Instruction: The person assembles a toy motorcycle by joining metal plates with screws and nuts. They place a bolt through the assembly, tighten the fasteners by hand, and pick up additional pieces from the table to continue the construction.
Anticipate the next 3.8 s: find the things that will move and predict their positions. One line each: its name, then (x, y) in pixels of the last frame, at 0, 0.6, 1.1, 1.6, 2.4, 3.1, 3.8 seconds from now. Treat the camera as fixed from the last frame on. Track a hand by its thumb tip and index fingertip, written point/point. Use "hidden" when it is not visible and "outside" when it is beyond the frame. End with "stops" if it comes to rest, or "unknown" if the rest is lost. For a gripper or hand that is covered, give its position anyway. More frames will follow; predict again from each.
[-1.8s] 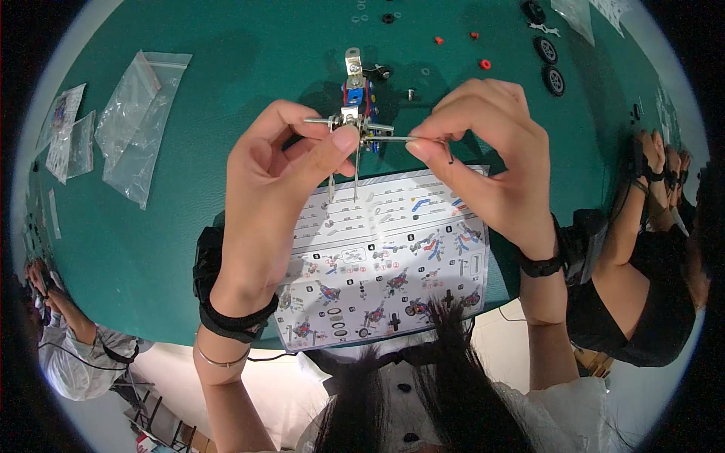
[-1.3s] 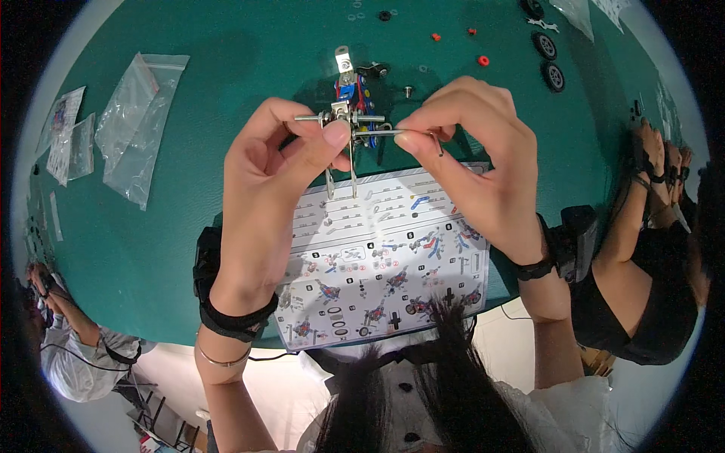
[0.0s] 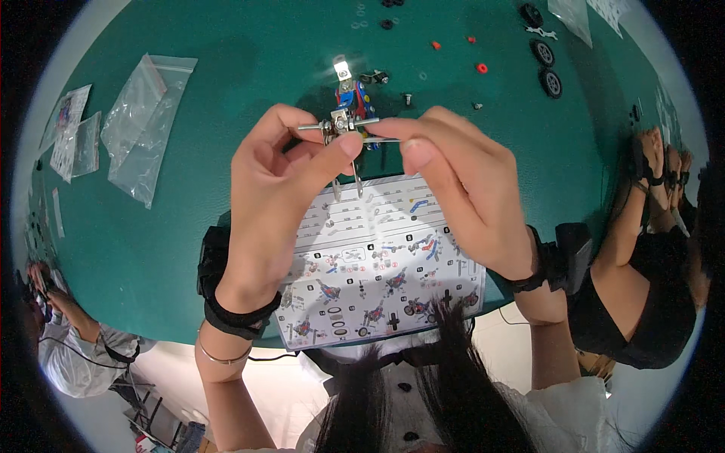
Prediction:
silver L-shaped hex key: (392, 140) (384, 145) (384, 139) (392, 142) (398, 137) (399, 127) (383, 120)
right hand: (417, 145)/(386, 123) (400, 162)/(399, 141) (405, 150)/(405, 138) (412, 158)/(414, 147) (416, 134)/(414, 115) (414, 123)/(413, 115) (423, 123)/(396, 110)

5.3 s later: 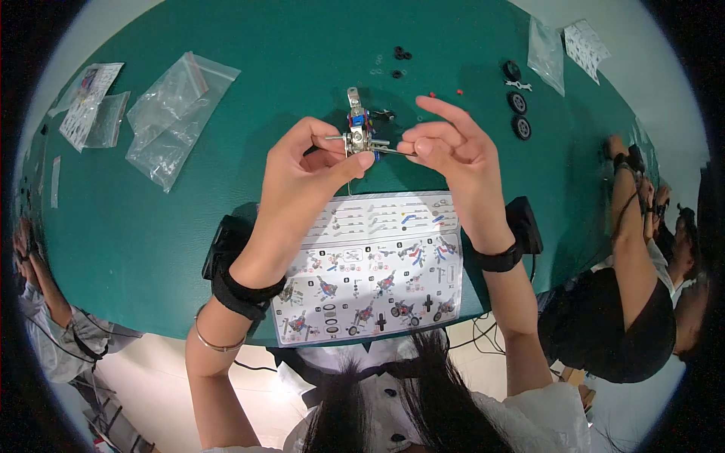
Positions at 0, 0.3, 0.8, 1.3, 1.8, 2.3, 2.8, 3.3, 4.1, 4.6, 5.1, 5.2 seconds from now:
left hand: (367, 161)/(344, 149) (372, 158)/(344, 149) (365, 148)/(342, 144) (365, 150)/(341, 147) (366, 157)/(340, 143) (366, 157)/(341, 144) (368, 156)/(344, 146) (368, 155)/(345, 147) (366, 157)/(343, 146) (360, 145)/(338, 142) stops
right hand: (420, 144)/(418, 102) (418, 150)/(407, 123) (409, 150)/(400, 120) (427, 131)/(416, 163) (420, 156)/(411, 142) (419, 149)/(416, 134) (420, 143)/(418, 125) (422, 144)/(415, 135) (424, 153)/(413, 140) (421, 169)/(402, 144) (417, 144)/(412, 118) (415, 138)/(414, 124)

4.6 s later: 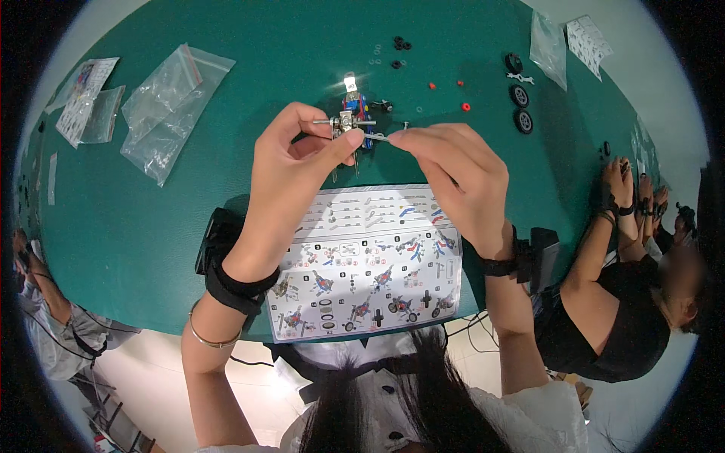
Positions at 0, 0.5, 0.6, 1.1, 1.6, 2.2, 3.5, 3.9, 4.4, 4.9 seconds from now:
silver L-shaped hex key: (384, 138) (397, 141) (396, 144) (399, 145) (397, 134) stops
right hand: (420, 161)/(401, 136) (416, 135)/(411, 109) (415, 129)/(413, 116) (411, 140)/(416, 148) (416, 145)/(415, 136) (417, 154)/(407, 134) (414, 140)/(402, 144) (414, 145)/(400, 135) (413, 146)/(399, 129) (421, 147)/(411, 129)

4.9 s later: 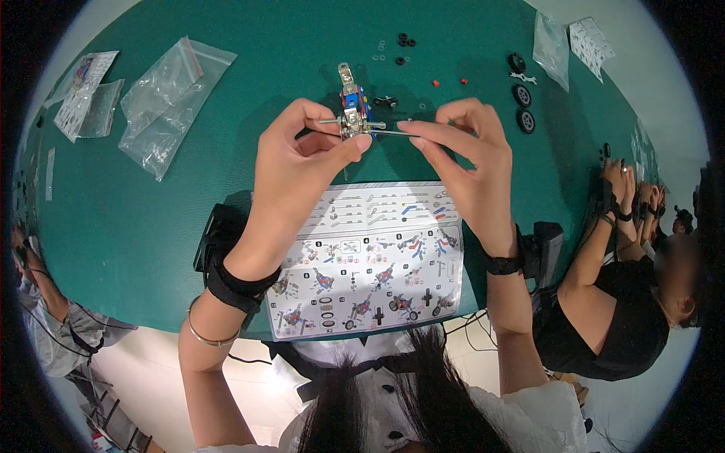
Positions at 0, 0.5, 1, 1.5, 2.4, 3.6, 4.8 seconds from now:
left hand: (362, 141)/(339, 129) (365, 141)/(340, 131) (364, 142)/(339, 128) (364, 143)/(339, 129) (366, 144)/(341, 130) (362, 136)/(347, 130) (366, 143)/(347, 117)
right hand: (425, 144)/(415, 126) (423, 136)/(421, 117) (427, 134)/(420, 124) (422, 141)/(418, 130) (418, 132)/(420, 114) (426, 139)/(420, 125) (425, 142)/(402, 134)

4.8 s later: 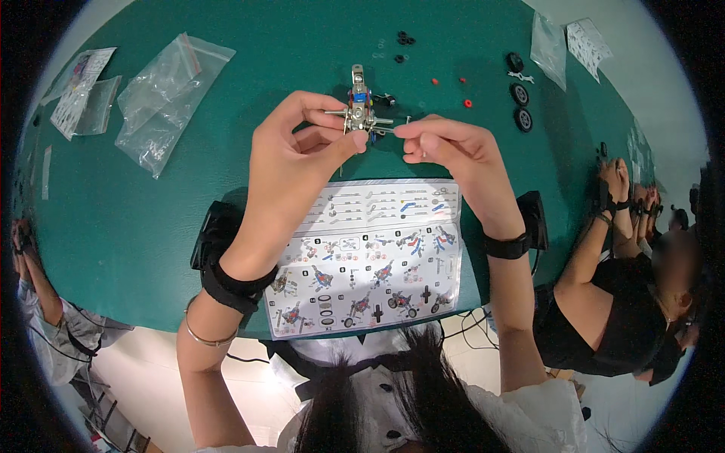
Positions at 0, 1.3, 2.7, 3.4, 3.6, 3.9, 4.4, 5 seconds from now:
partly assembled metal toy motorcycle: (359, 108) (361, 107) (354, 121) stops
silver L-shaped hex key: (391, 130) (397, 132) (385, 150) (389, 150) (388, 149) (388, 148) (385, 147) (382, 149)
left hand: (366, 140)/(347, 114) (357, 125)/(347, 114) (346, 156)/(350, 143) (351, 158)/(358, 142) (351, 159)/(355, 141) (351, 157)/(355, 140) (350, 156)/(354, 138) (341, 153)/(348, 139)
right hand: (425, 140)/(401, 132) (414, 146)/(411, 130) (401, 162)/(405, 148) (405, 162)/(412, 151) (405, 159)/(409, 150) (408, 155)/(407, 145) (403, 157)/(413, 151) (400, 159)/(408, 152)

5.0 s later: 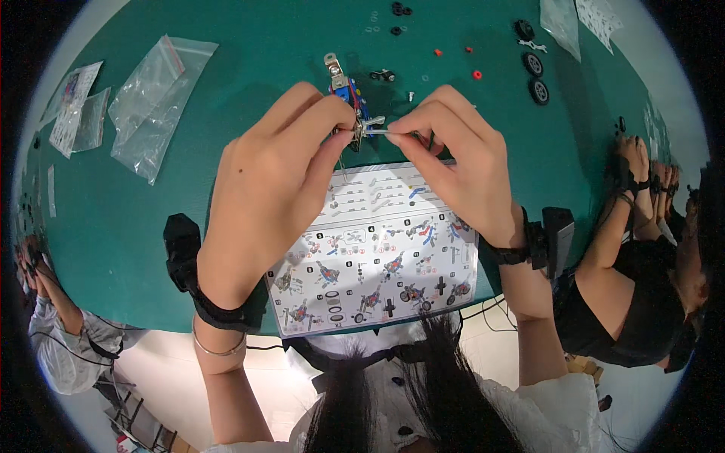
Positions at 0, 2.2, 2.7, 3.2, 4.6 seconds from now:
silver L-shaped hex key: (381, 131) (379, 133) (388, 138) (370, 151) (370, 151)
left hand: (335, 139)/(340, 124) (339, 143)/(334, 128) (335, 139)/(328, 126) (346, 145)/(343, 127) (346, 149)/(342, 132)
right hand: (402, 141)/(410, 133) (398, 145)/(405, 129) (398, 144)/(406, 132) (383, 148)/(392, 132) (375, 149)/(384, 128)

